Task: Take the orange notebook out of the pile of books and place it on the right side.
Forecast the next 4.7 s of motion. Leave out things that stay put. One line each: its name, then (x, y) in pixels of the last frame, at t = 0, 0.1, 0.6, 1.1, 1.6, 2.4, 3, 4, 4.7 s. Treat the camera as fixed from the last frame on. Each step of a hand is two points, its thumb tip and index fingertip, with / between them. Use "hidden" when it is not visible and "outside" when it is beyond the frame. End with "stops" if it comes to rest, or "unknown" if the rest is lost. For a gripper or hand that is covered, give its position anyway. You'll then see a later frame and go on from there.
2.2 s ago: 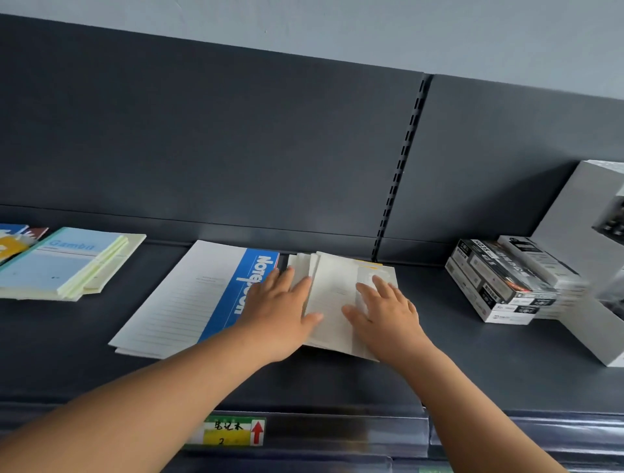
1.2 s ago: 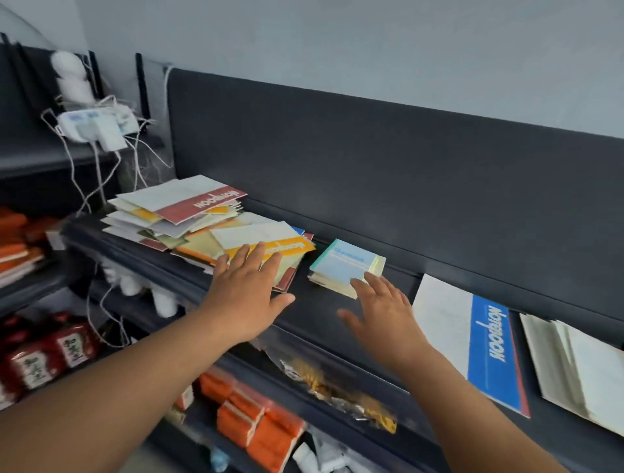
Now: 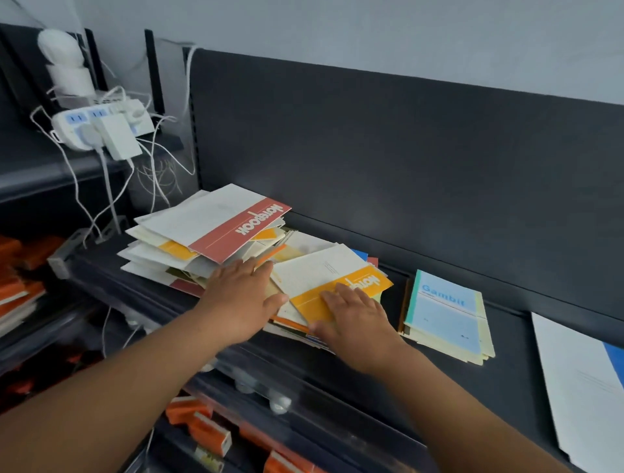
white notebook with orange stripe: (330, 280) (328, 278) (318, 275) (329, 269) (333, 284) (342, 281) (309, 265) (312, 220) (329, 270)
small yellow Gambit notebook with orange spine: hidden hidden (274, 279) (281, 274) (302, 220) (439, 307) (434, 322) stops
small green Gambit notebook: hidden hidden hidden (330, 324) (330, 324) (330, 324) (360, 295) (447, 250) (436, 291)
white notebook with gray stripe: hidden hidden hidden hidden hidden hidden hidden (340, 300) (332, 311)
left hand: (288, 289)/(273, 253) (288, 285)/(274, 251) (284, 294)/(264, 239) (276, 263)/(273, 247) (281, 216)/(289, 208) (338, 291)/(318, 265) (268, 265)/(279, 260) (283, 234)/(292, 226) (312, 279)/(312, 272)
right hand: (308, 321)/(322, 288) (302, 314)/(319, 285) (308, 312)/(324, 281) (338, 308)/(332, 287) (362, 289)/(360, 270) (465, 322)/(470, 293) (332, 323)/(348, 286) (494, 265)/(476, 254) (328, 320)/(342, 279)

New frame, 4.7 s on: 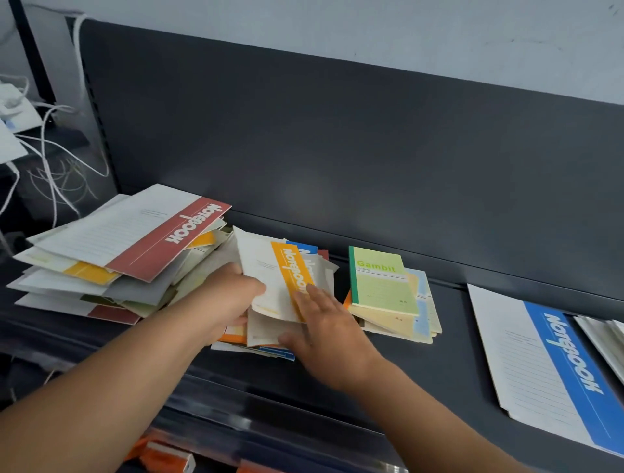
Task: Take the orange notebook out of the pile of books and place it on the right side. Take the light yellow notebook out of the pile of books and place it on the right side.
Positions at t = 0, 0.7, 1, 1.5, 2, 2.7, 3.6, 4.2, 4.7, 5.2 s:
white notebook with orange stripe: (276, 277) (254, 233) (274, 208) (446, 259) outside outside outside hidden hidden hidden
white notebook with gray stripe: (285, 317) (270, 304) (288, 281) (371, 220) (586, 380) outside hidden hidden hidden hidden
small yellow Gambit notebook with orange spine: (234, 334) (234, 334) (234, 334) (234, 334) (234, 334) (234, 334) (234, 334) (228, 315) (254, 294) (304, 249)
left hand: (260, 286)/(260, 277) (237, 260)/(240, 245) (255, 243)/(259, 218) (383, 252)/(385, 252) (565, 320)/(578, 325) (565, 337)/(550, 302) (345, 278)/(332, 241) (242, 316)/(228, 296) (265, 291)/(262, 264) (277, 252)/(279, 223)
right hand: (281, 328)/(293, 281) (287, 299)/(297, 254) (324, 238)/(335, 240) (438, 290)/(430, 283) outside outside (399, 291)/(405, 260) (248, 333)/(265, 290) (276, 305)/(278, 300) (348, 255)/(332, 245)

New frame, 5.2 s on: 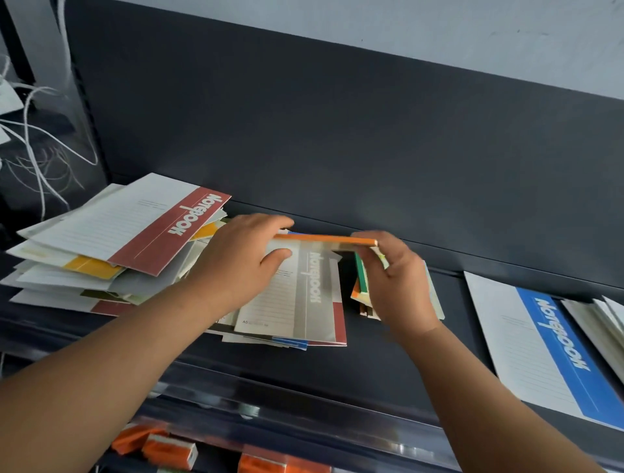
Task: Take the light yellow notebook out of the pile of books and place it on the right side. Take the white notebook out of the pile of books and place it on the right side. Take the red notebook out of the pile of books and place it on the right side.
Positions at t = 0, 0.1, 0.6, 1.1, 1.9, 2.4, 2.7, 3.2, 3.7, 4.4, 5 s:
small yellow Gambit notebook with orange spine: (322, 241) (347, 225) (396, 269) stops
white notebook with gray stripe: (288, 295) (288, 295) (288, 295) (305, 283) (302, 284) (308, 289) (308, 289) (308, 289) (308, 289) (303, 294) (299, 276)
small beige Gambit notebook with dark spine: hidden hidden hidden (258, 324) (251, 309) (220, 242) (291, 276) (392, 261) (390, 272) stops
white notebook with red stripe: hidden hidden (225, 272) (225, 272) (225, 272) (225, 272) (225, 272) (225, 272) (265, 298) (243, 292) (244, 254)
left hand: (290, 244)/(291, 214) (288, 255)/(282, 216) (285, 306)/(272, 285) (265, 318)/(260, 278) (234, 282)/(206, 245) (222, 199)/(220, 161) (288, 227)/(286, 191) (302, 290)/(283, 263) (300, 318)/(285, 276) (241, 283)/(233, 274) (270, 258)/(276, 264)
right hand: (361, 246)/(345, 236) (394, 243)/(380, 227) (302, 299)/(305, 265) (286, 322)/(294, 283) (296, 329)/(287, 289) (303, 263)/(304, 242) (331, 265)/(313, 257) (426, 268)/(420, 256) (324, 295)/(327, 262) (291, 339)/(281, 303) (295, 304)/(286, 280)

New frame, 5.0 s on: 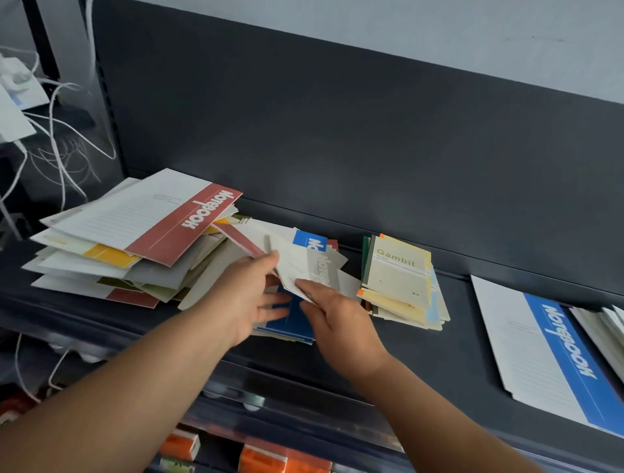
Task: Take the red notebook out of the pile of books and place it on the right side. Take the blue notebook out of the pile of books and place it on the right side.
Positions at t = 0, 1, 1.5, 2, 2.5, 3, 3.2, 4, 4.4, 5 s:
white notebook with gray stripe: (307, 271) (496, 249) outside outside outside outside stops
white notebook with red stripe: (258, 244) (501, 274) (615, 352) outside outside outside (584, 343) (528, 349) stops
left hand: (279, 253)/(285, 259) (422, 217)/(440, 221) (532, 271)/(537, 278) (589, 278)/(587, 280) (610, 291)/(616, 282) outside (580, 346)/(565, 324) (546, 377)/(508, 363) (356, 391)/(316, 333) (248, 336)/(219, 288)
right hand: (302, 298)/(295, 275) (597, 313)/(567, 270) outside outside outside outside outside (594, 376)/(575, 332) (422, 394)/(414, 335) (302, 312)/(318, 285)

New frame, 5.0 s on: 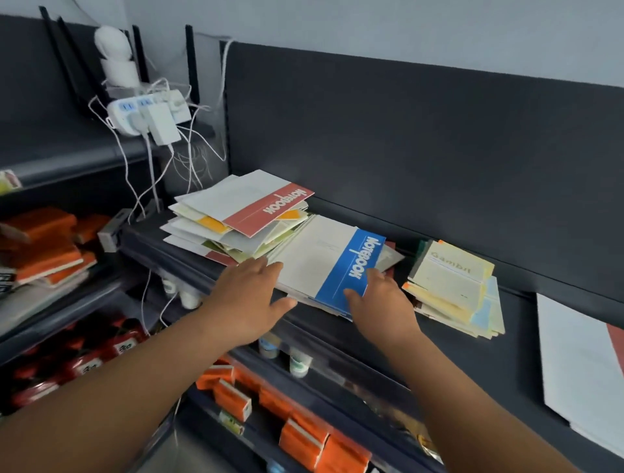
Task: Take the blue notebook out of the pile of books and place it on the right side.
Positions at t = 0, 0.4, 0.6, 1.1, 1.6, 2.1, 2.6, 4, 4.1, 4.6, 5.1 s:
white notebook with blue stripe: (327, 261) (332, 263) (334, 263) (328, 254) (342, 229) (396, 223) (549, 272) outside outside outside outside
white notebook with gray stripe: (389, 257) (392, 255) (394, 255) (393, 249) (405, 199) (477, 200) outside outside outside outside outside
left hand: (298, 292)/(282, 254) (319, 289)/(304, 261) (318, 277)/(308, 250) (303, 264)/(297, 242) (299, 246)/(304, 233) (339, 216)/(354, 229) (478, 270)/(490, 261) (615, 361)/outside outside outside outside
right hand: (347, 288)/(366, 271) (345, 277)/(368, 267) (354, 274)/(379, 266) (341, 269)/(354, 275) (358, 258)/(367, 246) (419, 271)/(425, 250) outside outside outside outside outside

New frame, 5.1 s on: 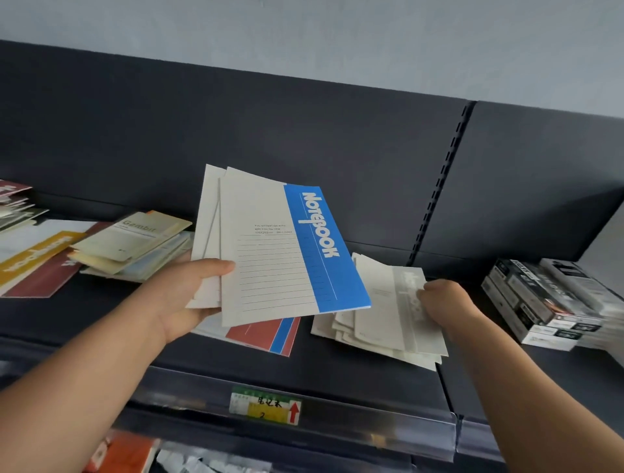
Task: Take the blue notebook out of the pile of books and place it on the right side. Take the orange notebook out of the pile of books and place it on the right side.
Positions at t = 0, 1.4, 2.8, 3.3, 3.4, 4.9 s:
white notebook with blue stripe: (288, 249) (251, 285) (228, 338) (228, 338) (228, 338) hidden
white notebook with blue stripe: hidden (87, 226) (220, 267) (179, 302) (179, 302) hidden
olive-striped notebook with a blue-striped one beneath: hidden (58, 186) (140, 226) (170, 233) (198, 242) (252, 286)
left hand: (238, 268)/(244, 249) (98, 245)/(102, 228) (126, 223)/(130, 215) (139, 229)/(152, 225) (151, 223)/(167, 229) (80, 310)/(45, 256)
right hand: (421, 294)/(418, 302) (284, 294)/(302, 281) (300, 292)/(305, 294) (270, 255)/(267, 271) (255, 254)/(259, 261) (161, 310)/(174, 268)

